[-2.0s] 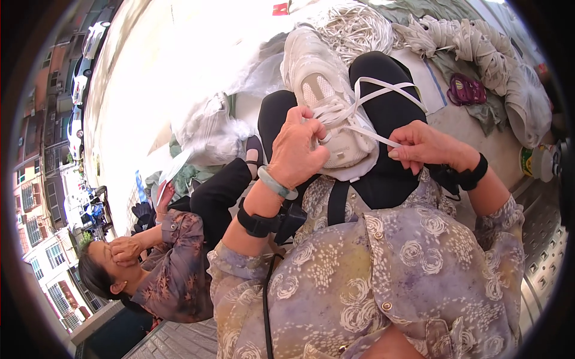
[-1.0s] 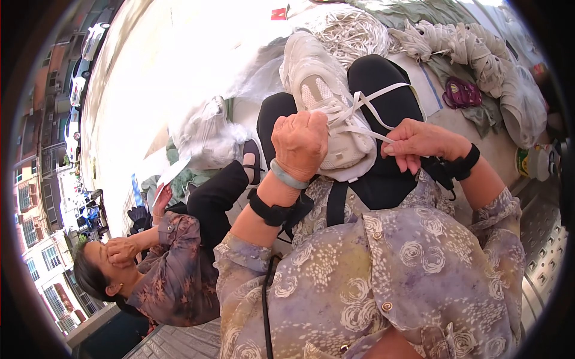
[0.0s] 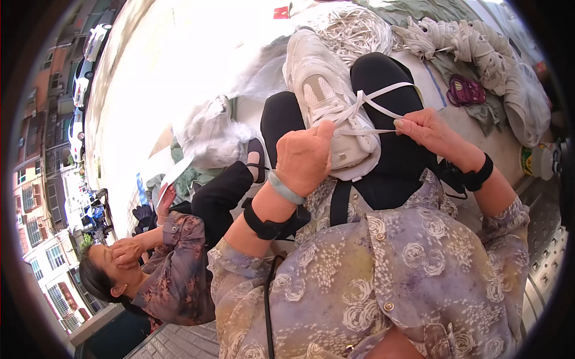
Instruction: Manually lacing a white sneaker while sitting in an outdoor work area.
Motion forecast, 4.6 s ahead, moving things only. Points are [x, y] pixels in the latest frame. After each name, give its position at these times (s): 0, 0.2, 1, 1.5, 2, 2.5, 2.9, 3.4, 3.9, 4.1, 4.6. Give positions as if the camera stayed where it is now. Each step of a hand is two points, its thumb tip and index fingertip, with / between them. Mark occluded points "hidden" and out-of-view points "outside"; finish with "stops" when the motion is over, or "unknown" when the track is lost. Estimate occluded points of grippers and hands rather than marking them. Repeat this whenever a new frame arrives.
flat white shoelace: [343, 117] [344, 115] [343, 117] [343, 106] [350, 103] [357, 109] [345, 116] [336, 119] [342, 114] stops
left hand: [321, 141]/[328, 129] [325, 137]/[328, 127] [322, 140]/[313, 123] [343, 133]/[344, 120] [345, 120]/[344, 110] [354, 120]/[350, 115] [305, 149]/[302, 149] [251, 185]/[248, 185] [328, 133]/[313, 139] [330, 137]/[316, 141] [307, 191]/[291, 192]
right hand: [395, 126]/[401, 140] [403, 114]/[412, 119] [449, 141]/[457, 140] [360, 147]/[355, 112] [364, 122]/[362, 103] [367, 124]/[367, 118] [371, 130]/[366, 100] [365, 101]/[368, 87] [376, 89]/[373, 95] [367, 122]/[369, 127] [358, 105]/[358, 113]

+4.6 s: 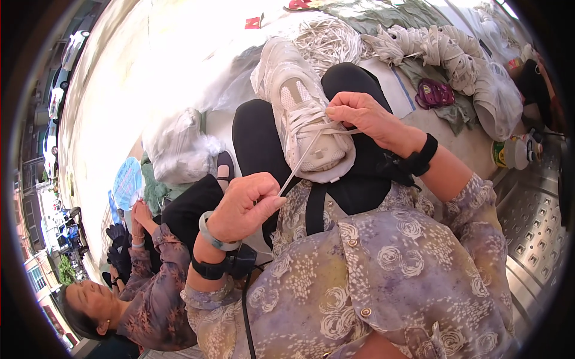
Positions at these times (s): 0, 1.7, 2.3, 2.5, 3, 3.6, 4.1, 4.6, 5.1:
flat white shoelace: [313, 122] [312, 124] [303, 119] [302, 118] [303, 116] [305, 116] [304, 117] stops
left hand: [281, 199]/[265, 201] [290, 141]/[290, 136] [306, 159]/[304, 142] [303, 154]/[305, 140] [299, 148]/[303, 137] [297, 142]/[300, 132] [302, 142]/[298, 134] [303, 143]/[301, 135] [299, 144]/[297, 141]

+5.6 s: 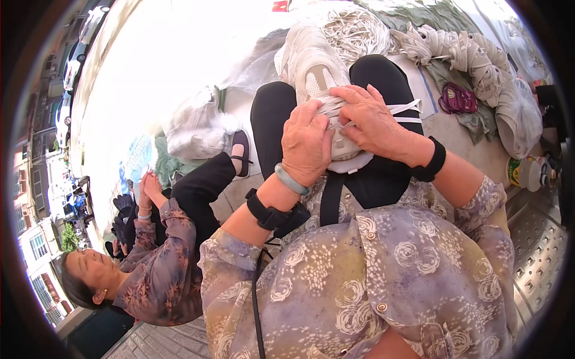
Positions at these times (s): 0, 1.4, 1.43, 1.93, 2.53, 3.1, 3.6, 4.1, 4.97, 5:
stack of white sneaker uppers: [322, 93] [327, 94] [327, 94] [327, 94] [327, 94] [329, 93] [328, 92] [335, 95] [341, 106] [338, 108]
flat white shoelace: [330, 107] [339, 114] [339, 114] [337, 114] [331, 116] [339, 113] [338, 111] [352, 79] [359, 102] [356, 104]
left hand: [328, 131]/[324, 122] [300, 133]/[301, 125] [300, 133]/[300, 125] [250, 126]/[253, 119] [160, 152]/[159, 146] [317, 139]/[315, 120] [320, 141]/[320, 122] [294, 92]/[290, 91] [319, 117]/[308, 120] [318, 118]/[308, 120]
right hand: [351, 127]/[349, 123] [404, 76]/[397, 73] [403, 77]/[395, 74] [387, 94]/[385, 89] [383, 119]/[383, 120] [368, 148]/[371, 101] [390, 132]/[373, 102] [409, 106]/[394, 89] [409, 127]/[397, 109] [407, 129]/[396, 111]

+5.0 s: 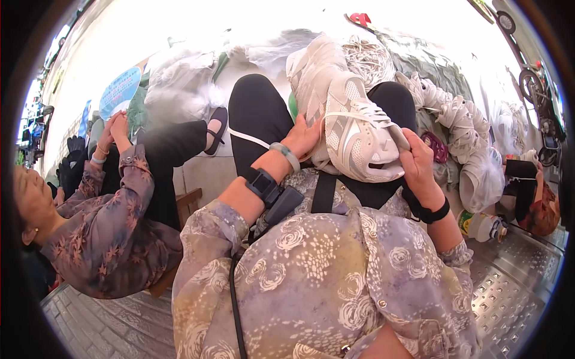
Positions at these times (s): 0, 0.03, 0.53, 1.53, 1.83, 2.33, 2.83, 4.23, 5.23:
stack of white sneaker uppers: [349, 112] [345, 113] [353, 103] [355, 112] [375, 124] [391, 131] [384, 127] [348, 127] [323, 63]
flat white shoelace: [367, 114] [363, 114] [373, 104] [373, 136] [379, 154] [387, 163] [388, 161] [369, 128] hidden
green plastic bottle with dark cap: [293, 105] [293, 105] [293, 105] [293, 105] [293, 105] [322, 106] [322, 103] hidden [320, 118]
small bunch of white sneaker uppers: [295, 65] [295, 65] [295, 65] [295, 65] [323, 84] [318, 54] stops
left hand: [324, 114]/[306, 115] [322, 115]/[306, 116] [328, 107]/[329, 121] [333, 121]/[315, 123] [321, 82]/[299, 95] [320, 87]/[311, 93] [320, 84]/[319, 91] [310, 85]/[296, 93] [313, 22]/[300, 30]
right hand: [405, 146]/[400, 130] [403, 148]/[399, 130] [408, 140]/[398, 117] [313, 78]/[328, 72] [347, 81]/[357, 76] [381, 75]/[389, 74] [369, 71]/[376, 69] [392, 148]/[392, 97] [323, 30]/[321, 24]

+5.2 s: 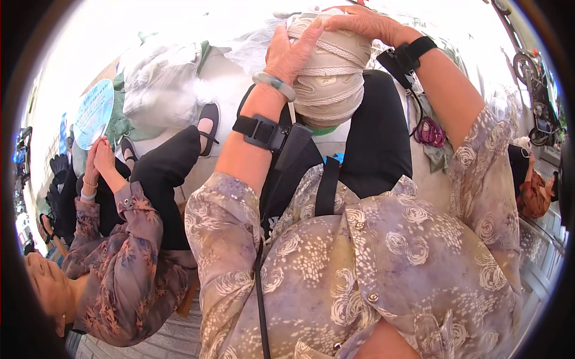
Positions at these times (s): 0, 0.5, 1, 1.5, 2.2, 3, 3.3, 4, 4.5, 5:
stack of white sneaker uppers: [327, 67] [336, 79] [328, 82] [322, 96] [320, 99] [313, 105] [323, 106] [312, 108] stops
flat white shoelace: hidden hidden hidden [332, 94] [340, 91] [324, 116] [337, 101] [320, 108] [326, 114] [328, 109]
left hand: [321, 24]/[299, 24] [349, 53]/[319, 46] [328, 51]/[301, 42] [338, 113]/[320, 86] [348, 110]/[323, 88] [326, 154]/[317, 119] [330, 140]/[320, 108] [310, 111]/[307, 96] [293, 120]/[272, 110] [316, 153]/[299, 119]
right hand: [331, 32]/[325, 19] [368, 91]/[355, 58] [334, 63]/[326, 44] [345, 128]/[350, 85] [339, 137]/[350, 95] [335, 148]/[343, 112] [351, 81]/[346, 84] [332, 136]/[333, 112] [330, 131]/[332, 111] [349, 142]/[351, 124]

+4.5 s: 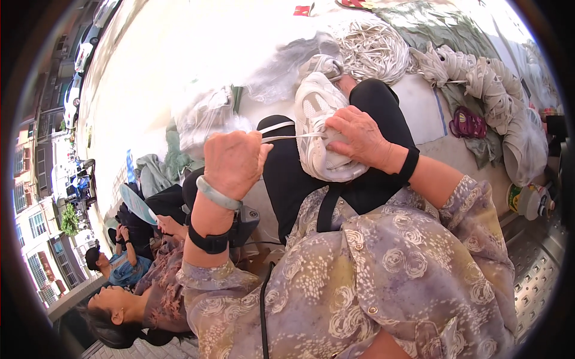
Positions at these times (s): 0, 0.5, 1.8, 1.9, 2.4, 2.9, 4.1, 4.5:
stack of white sneaker uppers: [323, 126] [326, 125] [333, 126] [334, 126] [332, 122] [336, 123] stops
flat white shoelace: [310, 134] [328, 126] [335, 130] [335, 129] [333, 124] [340, 125] [361, 130] [365, 132]
left hand: [278, 147]/[262, 142] [329, 169]/[307, 141] [337, 164]/[317, 151] [334, 159]/[316, 148] [326, 151]/[311, 143] [334, 153]/[315, 143] [116, 141]/[115, 137] [89, 144]/[88, 140]
right hand: [333, 146]/[328, 127] [352, 153]/[349, 135] [366, 129]/[360, 126] [368, 125]/[364, 122] [362, 125]/[354, 119] [438, 109]/[438, 105] [530, 129]/[530, 123] [554, 144]/[554, 136]

